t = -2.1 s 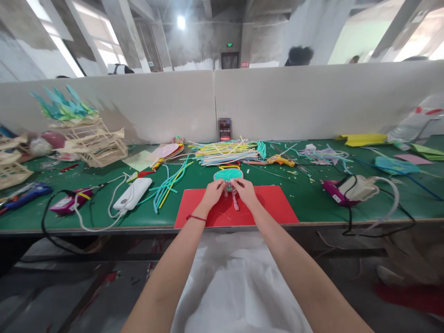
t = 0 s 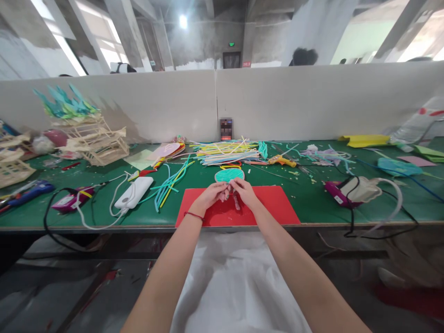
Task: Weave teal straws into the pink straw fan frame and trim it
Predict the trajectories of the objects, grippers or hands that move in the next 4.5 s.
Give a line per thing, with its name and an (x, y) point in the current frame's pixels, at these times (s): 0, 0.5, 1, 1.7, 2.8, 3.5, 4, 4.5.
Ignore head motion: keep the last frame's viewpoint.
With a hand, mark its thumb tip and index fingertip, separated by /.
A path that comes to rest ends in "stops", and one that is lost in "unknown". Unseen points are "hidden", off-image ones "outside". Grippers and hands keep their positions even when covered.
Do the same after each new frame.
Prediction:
left hand: (230, 184)/(229, 190) (230, 184)/(228, 189) (228, 182)/(226, 192) (228, 183)/(225, 194) (226, 181)/(223, 190) (229, 183)/(230, 187) (225, 180)/(225, 185) (219, 182)/(217, 176)

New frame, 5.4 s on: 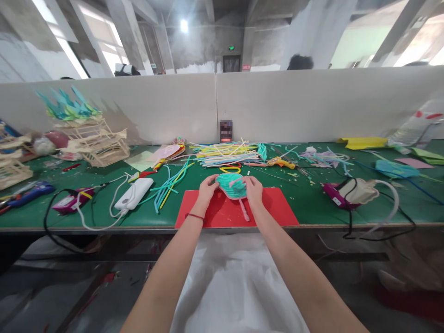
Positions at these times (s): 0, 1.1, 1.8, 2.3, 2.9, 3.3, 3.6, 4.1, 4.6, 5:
teal woven fan with pink frame: (232, 185) (231, 204) stops
left hand: (220, 182)/(218, 175) (217, 186)/(222, 184) (225, 181)/(226, 186) (226, 183)/(227, 186) (226, 182)/(227, 185) (221, 181)/(223, 181) (222, 182)/(224, 183) (221, 181)/(223, 185) (220, 180)/(221, 185) (224, 182)/(225, 185)
right hand: (248, 178)/(246, 183) (242, 179)/(240, 186) (240, 175)/(235, 181) (236, 178)/(236, 179) (238, 177)/(238, 181) (234, 179)/(235, 183) (235, 180)/(234, 183) (234, 180)/(235, 185) (233, 180)/(234, 184) (237, 179)/(237, 183)

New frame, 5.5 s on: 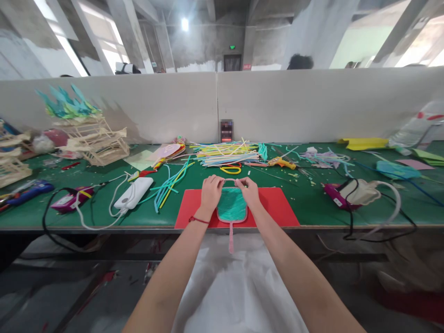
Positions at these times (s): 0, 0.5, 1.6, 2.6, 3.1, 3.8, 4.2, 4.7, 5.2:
left hand: (224, 181)/(224, 183) (223, 181)/(225, 184) (215, 182)/(216, 190) (225, 183)/(223, 189) (228, 184)/(226, 182) (230, 187)/(226, 184) (229, 186)/(223, 184) (231, 188)/(229, 182) (229, 187)/(229, 182)

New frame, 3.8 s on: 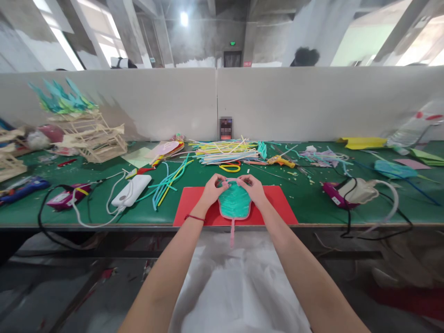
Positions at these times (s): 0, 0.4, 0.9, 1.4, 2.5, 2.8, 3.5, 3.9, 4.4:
yellow hot glue gun: (280, 161) (280, 161) (280, 161) (280, 161) (280, 161) (280, 161) (277, 157) (277, 159) (284, 137)
left hand: (229, 185)/(225, 182) (228, 184)/(222, 182) (230, 186)/(228, 180) (228, 185)/(228, 180) (226, 182)/(228, 178) (227, 184)/(228, 179) (219, 183)/(223, 187) stops
right hand: (238, 181)/(240, 181) (237, 181)/(239, 180) (237, 181)/(238, 181) (237, 182)/(238, 181) (238, 181)/(239, 181) (236, 182)/(239, 179) (277, 161)/(275, 159) (278, 166)/(283, 163) (280, 146)/(286, 142)

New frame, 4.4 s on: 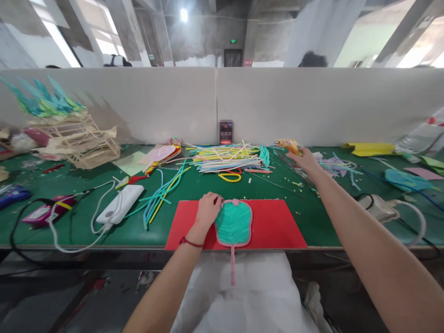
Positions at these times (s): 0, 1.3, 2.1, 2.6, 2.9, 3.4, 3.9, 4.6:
yellow hot glue gun: (291, 146) (265, 195) (269, 197) stops
left hand: (219, 198)/(222, 203) (234, 206)/(234, 204) (227, 200)/(229, 200) (230, 201)/(230, 199) (229, 200)/(229, 197) (230, 200)/(231, 198) (228, 201)/(231, 199) (234, 205)/(234, 199)
right hand: (285, 155)/(291, 150) (261, 195)/(268, 190) (234, 197)/(232, 195) (232, 205)/(232, 199) (234, 204)/(233, 199) (235, 204)/(233, 200) stops

